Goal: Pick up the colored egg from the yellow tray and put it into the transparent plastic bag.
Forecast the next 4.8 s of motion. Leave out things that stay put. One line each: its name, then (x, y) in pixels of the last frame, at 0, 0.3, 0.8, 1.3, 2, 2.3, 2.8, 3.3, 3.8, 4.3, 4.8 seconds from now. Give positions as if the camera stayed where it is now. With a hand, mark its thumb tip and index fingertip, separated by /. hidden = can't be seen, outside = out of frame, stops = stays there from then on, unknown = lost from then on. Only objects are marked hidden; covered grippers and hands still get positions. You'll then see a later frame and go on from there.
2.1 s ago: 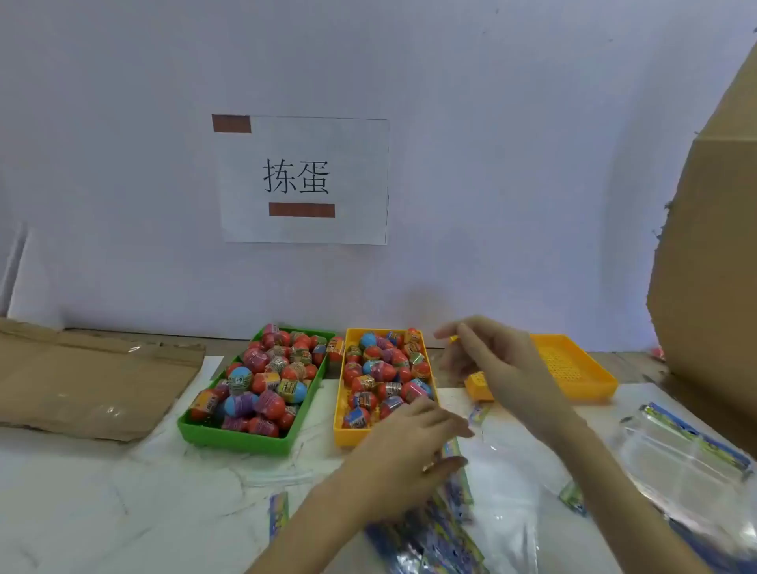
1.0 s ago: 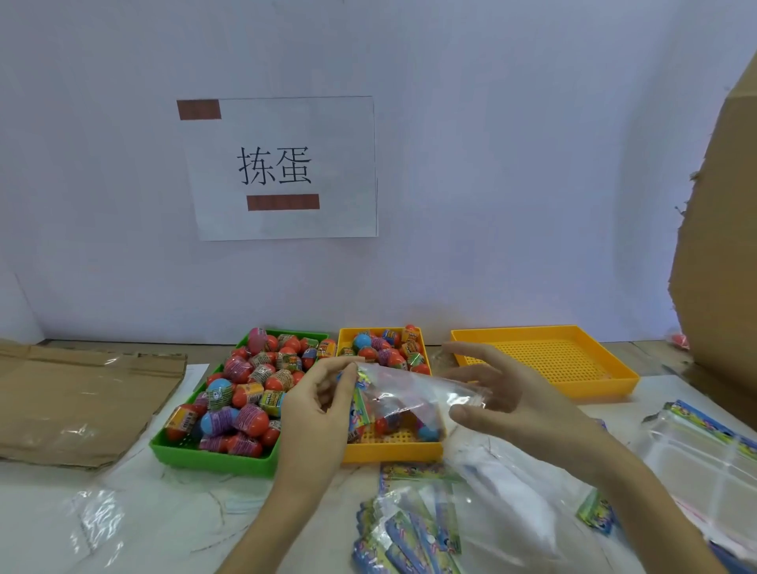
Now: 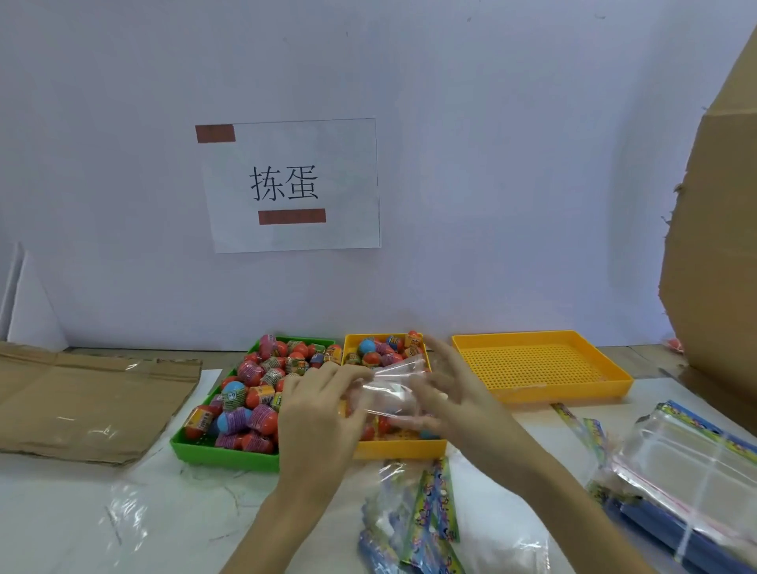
transparent plastic bag with colorful header: (388, 393) (383, 416) (383, 385) (376, 393) (380, 400) (380, 399) (381, 404) (381, 415) (381, 420) (379, 419) (345, 398)
left hand: (369, 392)/(370, 376) (377, 379)/(375, 379) (376, 377)/(359, 389) (394, 402)/(399, 398) (390, 399)/(373, 374) (394, 401)/(386, 371) (401, 421)/(379, 384) (404, 434)/(384, 402) (410, 434)/(389, 396) (379, 410)/(380, 390) (356, 388)/(342, 375)
right hand: (404, 377)/(417, 332) (396, 400)/(399, 349) (435, 361)/(411, 376) (406, 386)/(398, 385) (424, 379)/(418, 369) (413, 394)/(416, 371) (421, 392)/(419, 383) (416, 412)/(406, 393) (407, 412)/(391, 405) (404, 397)/(379, 395) (399, 402)/(398, 380)

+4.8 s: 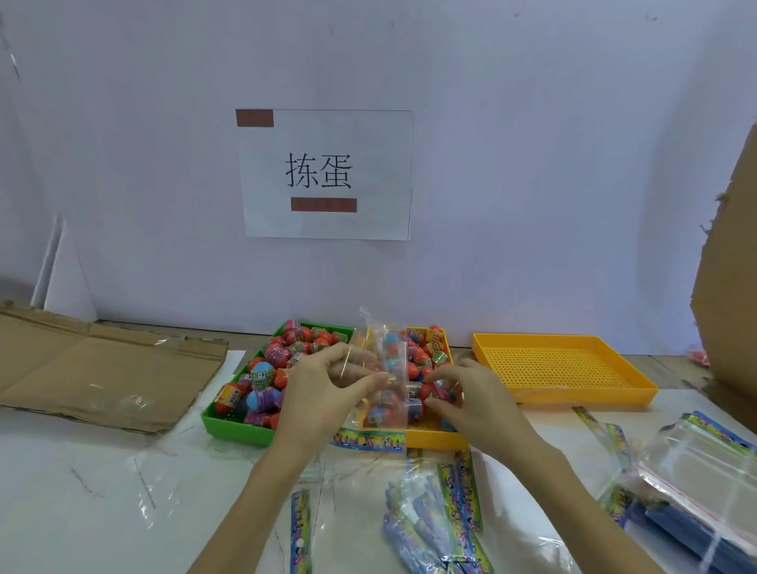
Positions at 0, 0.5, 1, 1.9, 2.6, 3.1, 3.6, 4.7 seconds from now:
transparent plastic bag with colorful header: (378, 385) (403, 418) (399, 423) (386, 406) (401, 411) (394, 413) (391, 421) (412, 404)
red egg with pink wrapper: (442, 391) (438, 355) (403, 387) (374, 415) (387, 405) (392, 414) (375, 427) (398, 414)
blue egg with purple wrapper: (455, 419) (455, 419) (453, 417) (450, 414) (430, 354) (418, 376) (399, 424) (422, 413)
left hand: (388, 376)/(374, 363) (421, 412)/(414, 382) (423, 399)/(421, 372) (395, 375)/(386, 370) (423, 400)/(413, 370) (421, 388)/(412, 365) (415, 388)/(407, 385) (411, 400)/(414, 371)
right hand: (425, 394)/(424, 373) (436, 367)/(433, 338) (420, 388)/(411, 362) (435, 414)/(447, 400) (429, 373)/(439, 341) (424, 385)/(422, 364) (409, 417)/(401, 400) (428, 390)/(432, 379)

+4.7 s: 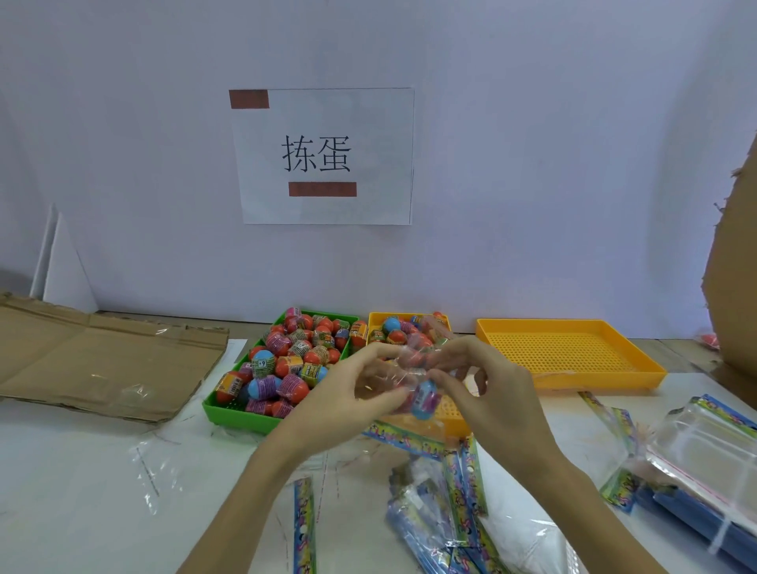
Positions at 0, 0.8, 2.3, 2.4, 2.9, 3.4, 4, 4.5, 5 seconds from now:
transparent plastic bag with colorful header: (414, 391) (407, 378) (407, 374) (404, 374) (389, 393) (373, 380) (400, 382) (404, 385) (398, 395)
red egg with pink wrapper: (400, 400) (390, 366) (388, 374) (387, 375) hidden hidden (387, 392) (390, 395) (369, 396)
blue egg with purple wrapper: (425, 399) (423, 382) (420, 385) (420, 385) (389, 406) (387, 403) (406, 415) stops
red egg with blue wrapper: hidden hidden hidden hidden (417, 394) (422, 390) (457, 313) (428, 343) (392, 377)
left hand: (413, 386)/(416, 357) (401, 384)/(396, 334) (426, 379)/(399, 326) (430, 383)/(398, 325) (406, 389)/(398, 356) (406, 383)/(390, 353) (435, 393)/(412, 354) (442, 399)/(420, 347) (427, 379)/(418, 359)
right hand: (431, 375)/(434, 364) (440, 374)/(439, 369) (431, 372)/(438, 366) (431, 372)/(434, 362) (439, 358)/(431, 331) (404, 392)/(401, 376) (465, 328)/(457, 305) (431, 358)/(437, 333) (424, 366)/(403, 361)

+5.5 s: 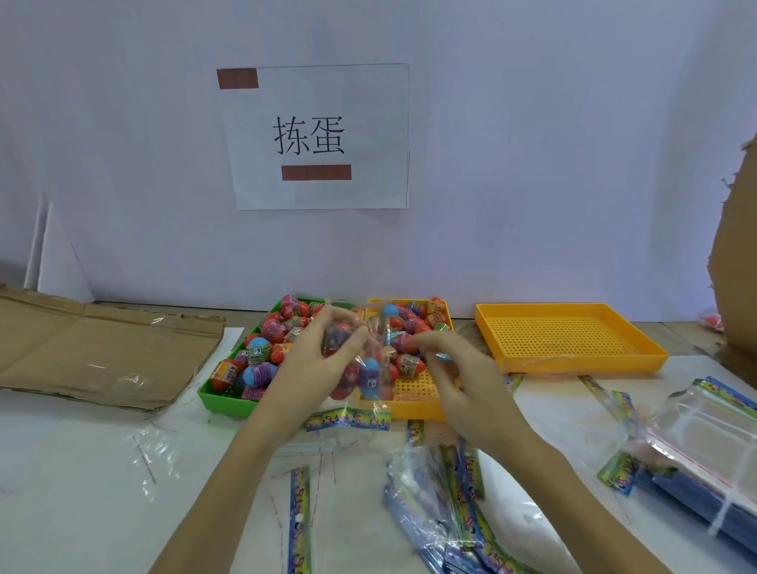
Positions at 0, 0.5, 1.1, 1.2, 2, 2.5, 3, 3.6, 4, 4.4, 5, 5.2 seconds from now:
transparent plastic bag with colorful header: (355, 367) (350, 373) (374, 378) (382, 380) (388, 382) (387, 381) (414, 392) (409, 388) (416, 396) (418, 410) stops
red egg with pink wrapper: (343, 383) (339, 392) hidden hidden hidden (371, 406) (401, 415) (392, 411) (405, 425) (406, 436) stops
blue egg with purple wrapper: (370, 379) (366, 384) (385, 399) (389, 403) (396, 405) (398, 403) (428, 408) (421, 415) (433, 421) (435, 433) stops
red egg with blue wrapper: (339, 337) (334, 346) (364, 358) (372, 362) (381, 365) (388, 374) (396, 382) (396, 380) (401, 397) (409, 410) stops
red egg with blue wrapper: hidden hidden (435, 316) (420, 322) (408, 350) (403, 369) (423, 375) (424, 380) (429, 389) hidden hidden hidden
left hand: (365, 331)/(364, 326) (363, 324)/(361, 329) (399, 347)/(391, 332) (407, 352)/(401, 334) (413, 362)/(414, 318) (402, 346)/(393, 311) (393, 340)/(391, 342) (377, 340)/(395, 340) (384, 346)/(399, 347) (400, 347)/(417, 350) (399, 358)/(417, 354) (402, 358)/(418, 353)
right hand: (432, 353)/(408, 339) (388, 380)/(378, 374) (428, 329)/(436, 299) (415, 337)/(419, 304) (419, 352)/(411, 332) (425, 336)/(437, 313) (432, 343)/(428, 343) (441, 339)/(439, 343) (442, 340)/(442, 341) (420, 355)/(421, 342) stops

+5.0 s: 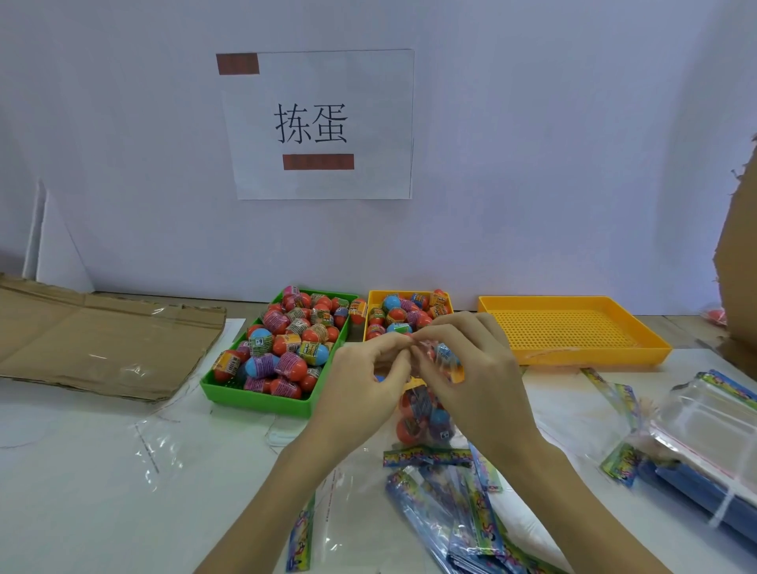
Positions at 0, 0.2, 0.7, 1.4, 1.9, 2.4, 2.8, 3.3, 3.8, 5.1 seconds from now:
transparent plastic bag with colorful header: (423, 405) (423, 406) (419, 404) (386, 393) (404, 390) (395, 399) (392, 400) (390, 401) (391, 403) (413, 397)
red egg with pink wrapper: (410, 430) (410, 431) (404, 430) (366, 416) (392, 417) (378, 419) (376, 419) (372, 420) (373, 421) (402, 421)
blue egg with purple wrapper: (440, 425) (440, 426) (432, 425) (394, 424) (421, 415) (407, 423) (404, 422) (401, 424) (402, 425) (430, 415)
red egg with blue wrapper: (415, 402) (415, 403) (409, 400) (375, 390) (392, 389) (384, 392) (381, 389) (378, 391) (380, 392) (399, 391)
red egg with blue wrapper: hidden hidden (433, 387) (405, 390) (421, 376) (417, 387) (412, 385) (410, 386) (411, 388) (428, 378)
left hand: (403, 349)/(421, 346) (406, 349)/(423, 345) (389, 347)/(410, 351) (361, 339)/(384, 339) (366, 342)/(385, 345) (365, 342)/(386, 345) (358, 343)/(378, 347) (359, 343)/(379, 346) (361, 344)/(379, 347) (386, 337)/(398, 341)
right hand: (419, 347)/(423, 336) (423, 344)/(426, 338) (437, 330)/(436, 333) (395, 362)/(407, 311) (505, 306)/(500, 307) (418, 342)/(410, 322) (472, 311)/(461, 342) (480, 340)/(501, 296) (488, 319)/(474, 334) (441, 349)/(431, 346)

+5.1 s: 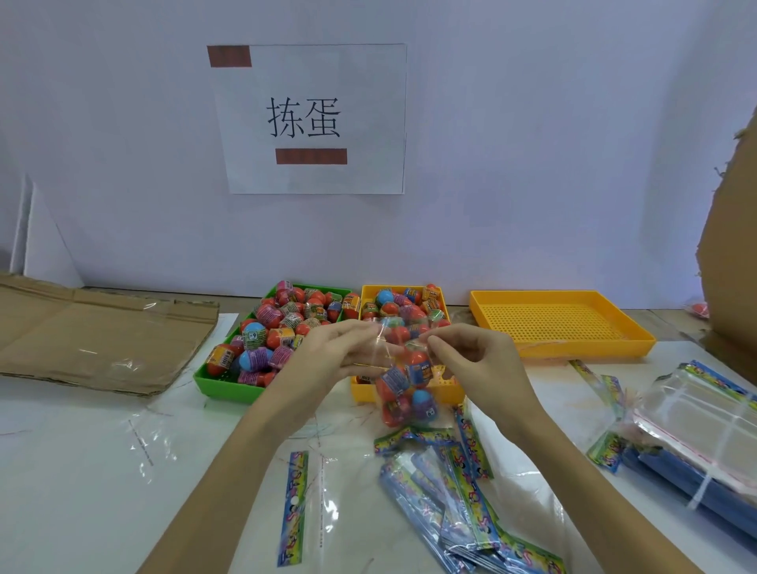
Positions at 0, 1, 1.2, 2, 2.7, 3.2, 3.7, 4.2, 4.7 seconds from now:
transparent plastic bag with colorful header: (406, 388) (400, 391) (404, 389) (401, 388) (400, 401) (402, 356) (400, 355) (397, 349) (408, 317)
red egg with pink wrapper: (395, 412) (388, 410) (392, 407) (388, 402) (389, 420) (410, 375) (414, 375) (406, 366) (424, 330)
blue egg with purple wrapper: (422, 406) (416, 406) (420, 403) (417, 400) (416, 407) (411, 349) (416, 348) (402, 339) (422, 300)
red egg with blue wrapper: (392, 383) (386, 381) (391, 378) (387, 373) (384, 395) (383, 371) (386, 371) (376, 365) (397, 327)
red egg with blue wrapper: (420, 370) (417, 372) (419, 370) (417, 368) (408, 382) (381, 344) (387, 342) (371, 336) (388, 295)
left hand: (379, 330)/(391, 334) (376, 346)/(379, 337) (373, 348)/(378, 334) (378, 349)/(380, 336) (421, 356)/(420, 350) (368, 322)/(369, 321) (377, 321)/(379, 322) (355, 308)/(360, 316) (390, 340)/(386, 325)
right hand: (433, 342)/(423, 339) (439, 344)/(432, 343) (443, 347)/(436, 338) (456, 348)/(435, 346) (422, 351)/(421, 328) (447, 328)/(442, 336) (433, 334)/(427, 336) (422, 342)/(411, 351) (434, 332)/(428, 309)

